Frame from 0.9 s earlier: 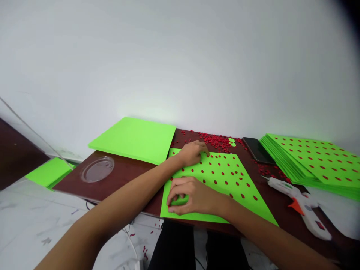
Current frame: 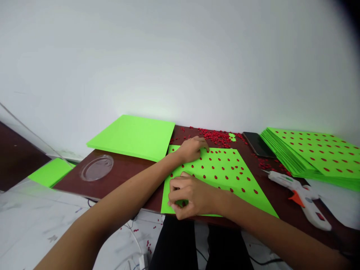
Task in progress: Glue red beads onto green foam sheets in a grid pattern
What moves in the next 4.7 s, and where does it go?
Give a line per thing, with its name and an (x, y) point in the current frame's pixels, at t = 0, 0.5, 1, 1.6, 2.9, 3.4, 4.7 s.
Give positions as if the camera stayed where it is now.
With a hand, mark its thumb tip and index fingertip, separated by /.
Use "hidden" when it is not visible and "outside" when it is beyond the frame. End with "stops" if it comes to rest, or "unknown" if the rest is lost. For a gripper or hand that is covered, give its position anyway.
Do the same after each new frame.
white hot glue gun: (298, 191) (298, 188) (311, 189) (297, 218) (286, 211) (309, 215) (323, 219)
right hand: (173, 209)/(176, 208) (286, 189)/(293, 185) (296, 204)/(302, 200) (287, 231)/(276, 223) (278, 223)/(279, 226) (295, 227)/(300, 236) (312, 230)/(316, 239)

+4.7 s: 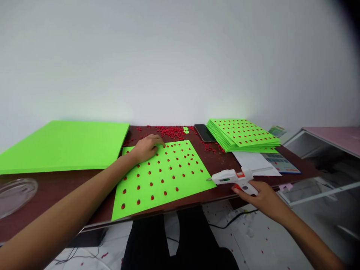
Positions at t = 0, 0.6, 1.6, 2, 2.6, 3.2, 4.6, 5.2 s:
white hot glue gun: (236, 179) (235, 179) (234, 160) stops
right hand: (234, 189)/(238, 194) (235, 188)/(246, 197) (233, 163)/(242, 172) (190, 141)/(183, 138) (181, 144)/(179, 144) (183, 147)/(180, 149) (179, 151)/(178, 151) (178, 151)/(176, 152)

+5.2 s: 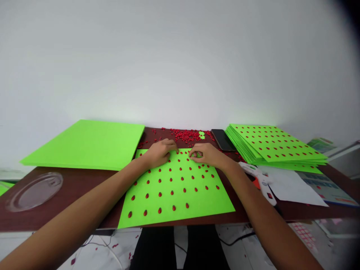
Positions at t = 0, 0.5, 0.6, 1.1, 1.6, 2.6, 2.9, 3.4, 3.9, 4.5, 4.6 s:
small red bead: (190, 157) (217, 187) (221, 195) (221, 199) stops
small red bead: hidden hidden hidden hidden hidden hidden hidden (209, 173) (211, 199) stops
right hand: (192, 157)/(190, 158) (222, 189)/(218, 188) (227, 197)/(223, 197) (226, 200)/(221, 199) (231, 202)/(222, 201) (211, 175)/(205, 173) (210, 174)/(207, 173) (212, 174)/(208, 175) (217, 203)/(211, 202) stops

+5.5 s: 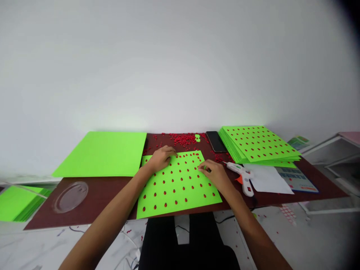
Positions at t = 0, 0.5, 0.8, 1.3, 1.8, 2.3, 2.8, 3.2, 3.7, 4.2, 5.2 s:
small red bead: (197, 168) (208, 178) (206, 179) (206, 183) (196, 198) stops
right hand: (200, 169)/(199, 171) (210, 179)/(208, 180) (207, 180)/(207, 180) (208, 185)/(207, 185) (199, 199)/(197, 199) (202, 200)/(195, 199) (203, 199)/(197, 198) (193, 191)/(186, 182) (188, 165)/(183, 159) (194, 155)/(189, 150) (215, 172)/(200, 166)

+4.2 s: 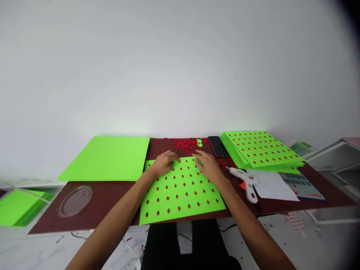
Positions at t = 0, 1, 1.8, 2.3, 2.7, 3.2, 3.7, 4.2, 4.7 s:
left hand: (169, 164)/(180, 163) (168, 163)/(180, 162) (169, 162)/(180, 160) (156, 180)/(162, 170) (142, 195)/(149, 190) (147, 192)/(154, 189) (177, 185)/(176, 171) (189, 187)/(190, 172) (170, 174)/(170, 161)
right hand: (197, 160)/(191, 155) (218, 177)/(202, 171) (219, 186)/(208, 175) (194, 184)/(187, 178) (180, 173)/(179, 177) (205, 168)/(204, 159) (192, 175)/(192, 161) (193, 175)/(191, 166) (190, 172)/(190, 160)

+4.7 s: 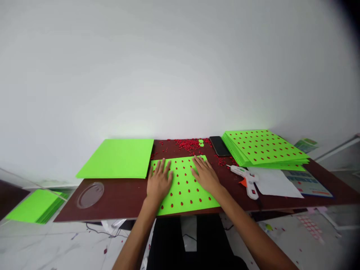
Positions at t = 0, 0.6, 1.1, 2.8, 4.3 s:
green foam sheet with red beads: (182, 183) (182, 183) (185, 184) (265, 142) (268, 146)
left hand: (173, 172)/(173, 160) (171, 173)/(172, 162) (167, 172)/(169, 163) (237, 143)/(235, 141) (144, 171)/(144, 175)
right hand: (192, 170)/(192, 159) (189, 175)/(187, 164) (210, 167)/(207, 163) (296, 149)/(291, 149) (195, 174)/(191, 176)

